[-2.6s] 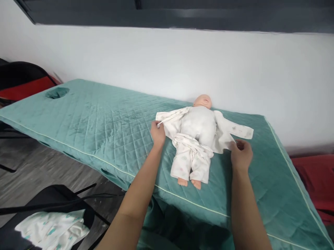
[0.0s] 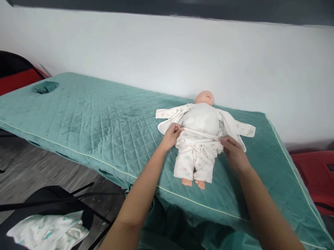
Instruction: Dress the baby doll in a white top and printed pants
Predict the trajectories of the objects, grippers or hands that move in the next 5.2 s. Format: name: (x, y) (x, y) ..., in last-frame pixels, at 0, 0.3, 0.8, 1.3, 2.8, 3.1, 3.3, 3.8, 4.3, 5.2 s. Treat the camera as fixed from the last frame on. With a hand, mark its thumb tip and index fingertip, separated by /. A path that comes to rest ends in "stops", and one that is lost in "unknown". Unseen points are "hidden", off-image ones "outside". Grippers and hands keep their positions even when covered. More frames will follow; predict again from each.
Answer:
printed baby pants: (197, 153) (198, 150) (197, 152) (198, 153) (198, 153) (197, 153) (197, 153) (197, 153) (198, 147) (197, 149)
left hand: (184, 129)/(180, 131) (183, 129)/(180, 131) (184, 135)/(186, 132) (184, 133)/(185, 131) (185, 132)/(184, 130) (185, 132)/(184, 130) (184, 132)/(184, 130) (184, 132)/(184, 130) (182, 118)/(179, 118) (183, 126)/(183, 125)
right hand: (221, 140)/(222, 144) (216, 124)/(217, 128) (213, 129)/(215, 131) (213, 127)/(214, 131) (213, 128)/(214, 131) (213, 128)/(214, 131) (213, 128)/(214, 131) (213, 128)/(214, 131) (219, 123)/(220, 126) (216, 134)/(217, 130)

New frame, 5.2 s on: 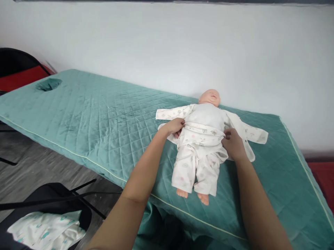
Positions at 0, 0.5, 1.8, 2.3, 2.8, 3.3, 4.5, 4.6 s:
left hand: (185, 129)/(185, 128) (185, 135)/(188, 131) (187, 131)/(193, 129) (180, 120)/(185, 116) (182, 115)/(182, 114) (201, 130)/(197, 127) (187, 117)/(183, 119) (188, 117)/(184, 119)
right hand: (222, 139)/(224, 135) (218, 139)/(218, 137) (218, 136)/(216, 128) (218, 136)/(215, 129) (220, 134)/(215, 130) (219, 128)/(220, 128) (225, 123)/(222, 127) (224, 122)/(224, 127)

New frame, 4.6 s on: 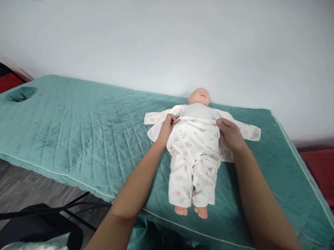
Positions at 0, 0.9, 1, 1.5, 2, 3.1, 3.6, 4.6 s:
left hand: (178, 120)/(174, 122) (178, 123)/(178, 123) (179, 123)/(179, 123) (178, 120)/(179, 120) (175, 128)/(179, 129) (178, 126)/(184, 127) (180, 130)/(187, 124) (185, 126)/(190, 124)
right hand: (216, 122)/(217, 128) (215, 133)/(215, 128) (215, 133)/(216, 129) (215, 128)/(217, 133) (215, 133)/(213, 135) (213, 134)/(209, 129) (213, 130)/(211, 127) (210, 126)/(213, 127)

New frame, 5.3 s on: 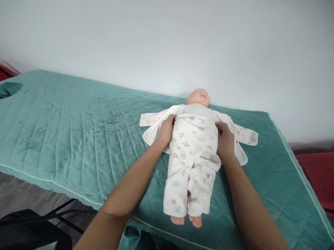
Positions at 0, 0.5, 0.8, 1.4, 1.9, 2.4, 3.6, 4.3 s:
printed baby pants: (192, 162) (191, 163) (190, 165) (190, 158) (189, 157) (188, 161) (175, 193) (187, 208)
left hand: (176, 124)/(180, 120) (194, 120)/(194, 115) (195, 124)/(192, 121) (186, 110)/(180, 112) (181, 113)/(184, 111) (159, 173)/(164, 171) (162, 226)/(163, 228) (156, 191)/(159, 184)
right hand: (215, 128)/(213, 125) (208, 123)/(209, 120) (202, 125)/(208, 126) (205, 117)/(207, 122) (207, 115)/(209, 114) (212, 174)/(215, 168) outside/(203, 236) (229, 204)/(231, 191)

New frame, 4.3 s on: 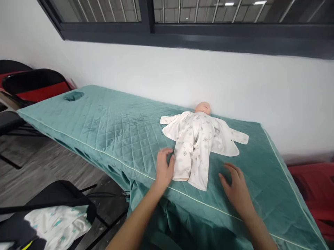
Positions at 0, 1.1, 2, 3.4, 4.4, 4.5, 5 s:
white long-sleeved baby top: (222, 137) (222, 137) (222, 140) (199, 136) stops
left hand: (172, 158)/(174, 153) (185, 145)/(188, 141) (167, 137)/(167, 135) (195, 119)/(194, 125) (200, 112)/(201, 114) (200, 113)/(201, 114) (202, 114)/(204, 112)
right hand: (221, 174)/(222, 166) (206, 157)/(205, 156) unknown

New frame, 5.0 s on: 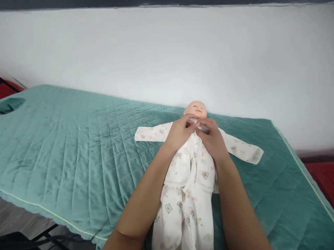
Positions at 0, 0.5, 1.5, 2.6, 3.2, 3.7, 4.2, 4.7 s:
left hand: (197, 124)/(200, 120) (192, 127)/(199, 119) (190, 127)/(196, 123) (194, 138)/(195, 139) (195, 140)/(194, 140) (194, 141)/(192, 139) (194, 158)/(191, 159) (197, 158)/(194, 158)
right hand: (197, 129)/(196, 124) (197, 130)/(197, 127) (208, 134)/(200, 129) (202, 140)/(201, 141) (194, 145)/(195, 139) (194, 148)/(196, 139) (197, 152)/(209, 166) (194, 148)/(199, 163)

